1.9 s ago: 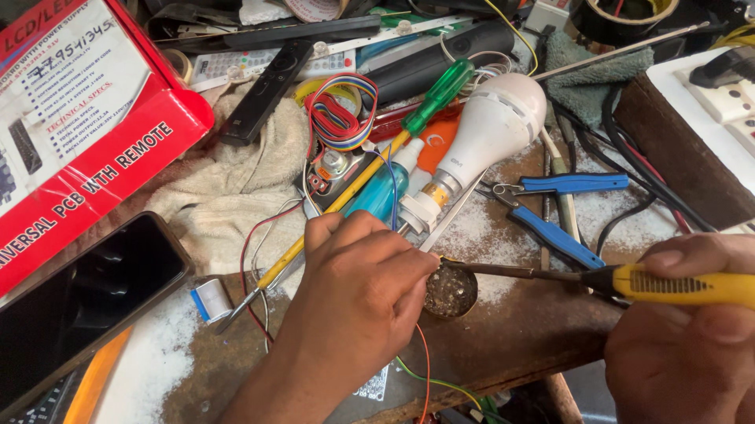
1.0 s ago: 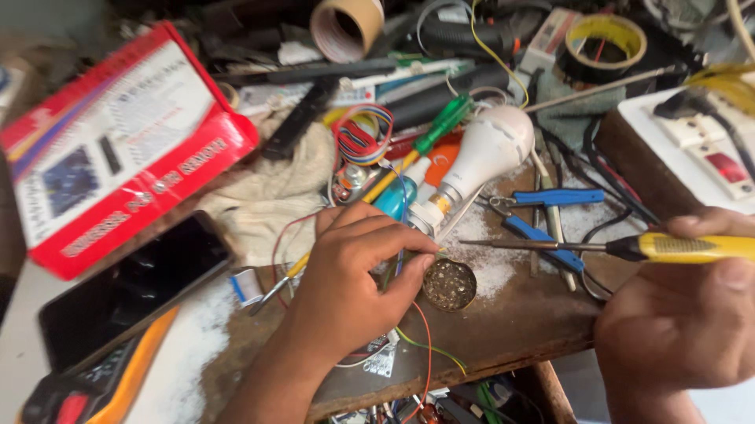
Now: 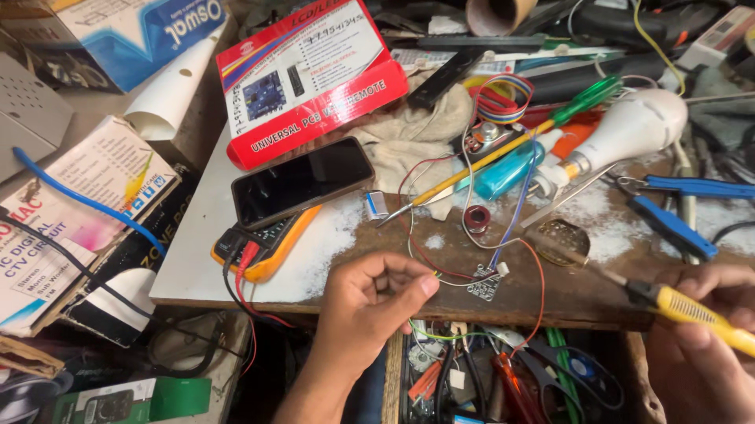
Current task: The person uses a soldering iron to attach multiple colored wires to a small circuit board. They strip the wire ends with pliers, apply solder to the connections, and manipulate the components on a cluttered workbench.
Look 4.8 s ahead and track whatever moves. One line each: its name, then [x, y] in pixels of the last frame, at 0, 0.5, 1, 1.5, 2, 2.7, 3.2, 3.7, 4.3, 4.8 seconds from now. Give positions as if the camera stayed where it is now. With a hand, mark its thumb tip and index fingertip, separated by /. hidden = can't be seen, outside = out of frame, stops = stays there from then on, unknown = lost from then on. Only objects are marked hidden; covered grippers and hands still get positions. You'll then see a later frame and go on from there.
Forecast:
yellow soldering iron: [670, 303] [605, 336] [602, 335] [599, 333] [600, 331] [593, 331] [597, 333] [597, 334] [667, 296] [710, 273]
yellow and green wire pair: [431, 333] [417, 332] [416, 333] [417, 331] [434, 264] [434, 264] [432, 262] [433, 262] [430, 262] [446, 234]
left hand: [429, 283]/[428, 281] [429, 274]/[426, 276] [432, 274]/[430, 276] [431, 273]/[428, 275] [431, 272]/[428, 275] [432, 274]/[430, 274] [428, 270]/[428, 270] [429, 270]/[430, 270] [426, 271]/[427, 270] [478, 243]/[452, 210]
right hand: [691, 334]/[716, 330] [621, 361]/[641, 344] [616, 361]/[637, 343] [611, 357]/[630, 342] [611, 358]/[630, 342] [608, 359]/[623, 341] [609, 359]/[627, 342] [609, 359]/[627, 342] [690, 328]/[696, 317] [730, 346]/[730, 297]

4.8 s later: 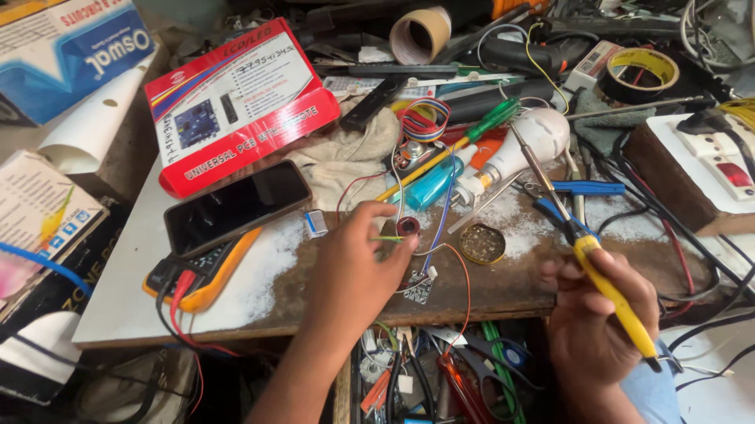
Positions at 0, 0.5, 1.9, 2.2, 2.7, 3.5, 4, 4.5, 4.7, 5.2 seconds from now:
yellow soldering iron: [586, 250] [571, 245] [506, 259] [537, 260] [527, 256] [522, 253] [575, 246] [563, 185] [527, 206] [597, 188]
small circuit board with attached wires: [419, 285] [419, 285] [450, 292] [482, 304] [477, 292] stops
yellow and green wire pair: [389, 238] [339, 255] hidden [422, 303] [460, 288] [461, 283] [457, 282] [459, 289] [461, 294] [294, 262]
small red solder spool: [408, 227] [408, 227] [408, 227] [408, 227] [408, 227] [408, 227] [408, 227] [408, 227] [408, 227] [311, 266]
left hand: [417, 243]/[393, 216] [377, 256]/[357, 235] [421, 323]/[427, 311] [430, 315]/[437, 286] [452, 293]/[450, 280] [449, 291]/[449, 279] [445, 289]/[446, 277] [450, 303]/[447, 292] [452, 313]/[450, 296] [320, 273]/[285, 245]
right hand: [603, 303]/[601, 267] [535, 287]/[566, 266] [459, 312]/[490, 291] [484, 318]/[517, 292] [479, 304]/[516, 278] [477, 301]/[507, 270] [564, 285]/[588, 251] [583, 212]/[610, 181] [558, 220]/[585, 191] [640, 207]/[646, 187]

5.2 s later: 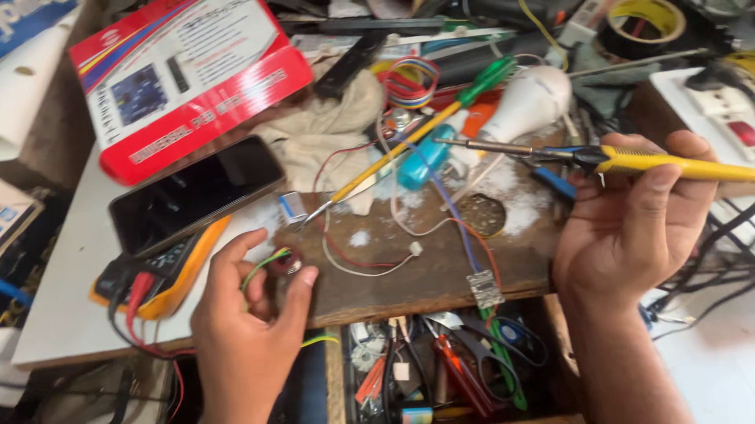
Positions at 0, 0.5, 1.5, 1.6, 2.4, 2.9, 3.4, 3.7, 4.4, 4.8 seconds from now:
yellow soldering iron: [613, 160] outside outside outside [746, 220] [699, 226] [620, 198] [597, 201] stops
yellow and green wire pair: [264, 264] [444, 282] [461, 284] [461, 287] [462, 286] [463, 280] [461, 276] stops
small red solder spool: [287, 263] [439, 281] [523, 243] stops
left hand: [298, 275]/[252, 244] [462, 301]/[446, 259] [438, 307]/[451, 276] [441, 306]/[450, 274] [450, 299]/[449, 279] [453, 293]/[452, 277] [451, 289]/[452, 275] stops
right hand: [665, 181]/[670, 156] outside outside outside outside outside [652, 190]/[661, 147] [642, 189]/[654, 146] stops

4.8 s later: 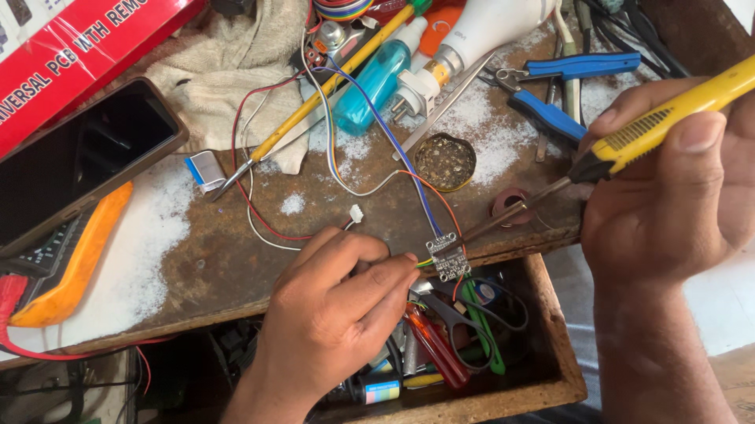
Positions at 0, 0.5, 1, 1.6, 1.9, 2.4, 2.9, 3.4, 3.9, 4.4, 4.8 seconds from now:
yellow soldering iron: [615, 150] [606, 146] [611, 144] [609, 146] [603, 146] [606, 141] [693, 134] outside outside outside outside
right hand: [688, 134]/[720, 57] [682, 126]/[722, 45] [690, 121]/[730, 43] [689, 127]/[733, 40] [680, 124]/[734, 35] [687, 110]/[737, 32] [726, 133]/outside outside outside outside outside

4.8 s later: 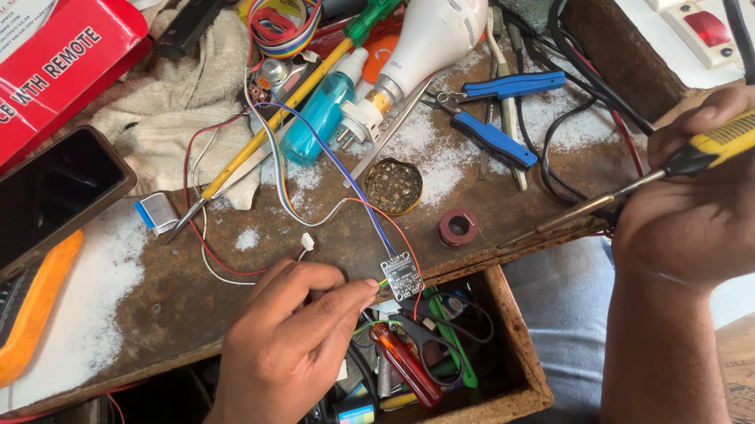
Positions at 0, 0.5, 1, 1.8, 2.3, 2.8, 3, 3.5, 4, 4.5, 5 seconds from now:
yellow soldering iron: [715, 144] [664, 173] [574, 196] [564, 193] [567, 191] [559, 188] [556, 187] [563, 183] [559, 185] stops
right hand: [745, 132]/[748, 62] [702, 159]/[700, 96] [624, 185]/[617, 129] [603, 189]/[588, 137] [614, 189]/[597, 138] [621, 186]/[600, 139] [622, 185]/[600, 139] [631, 183]/[601, 139] [634, 185]/[601, 143] [641, 184]/[602, 145] [640, 184]/[601, 148]

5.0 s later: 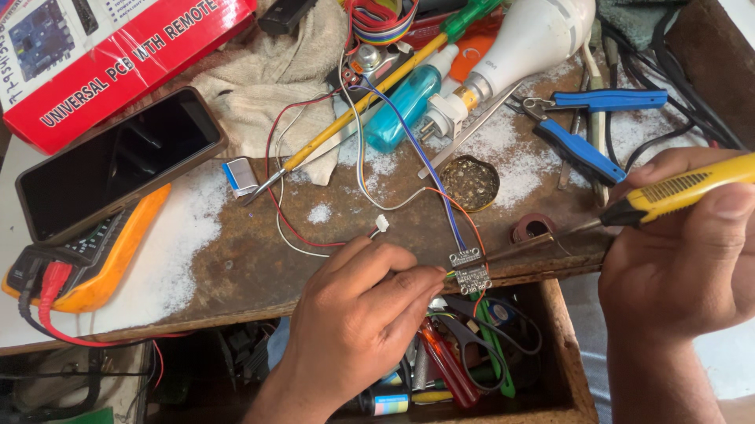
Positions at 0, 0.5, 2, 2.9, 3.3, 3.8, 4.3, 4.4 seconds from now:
yellow soldering iron: [651, 200] [693, 193] hidden [747, 138] outside [692, 199] [655, 210] [649, 200]
yellow and green wire pair: [449, 274] [451, 275] [404, 302] [356, 284] [434, 158] [442, 144] stops
left hand: [437, 290]/[438, 275] [439, 291]/[440, 276] [426, 374]/[439, 339] [336, 249]/[354, 198] [470, 171]/[467, 160] [452, 156]/[449, 146] [456, 149]/[451, 138] [455, 151]/[451, 139]

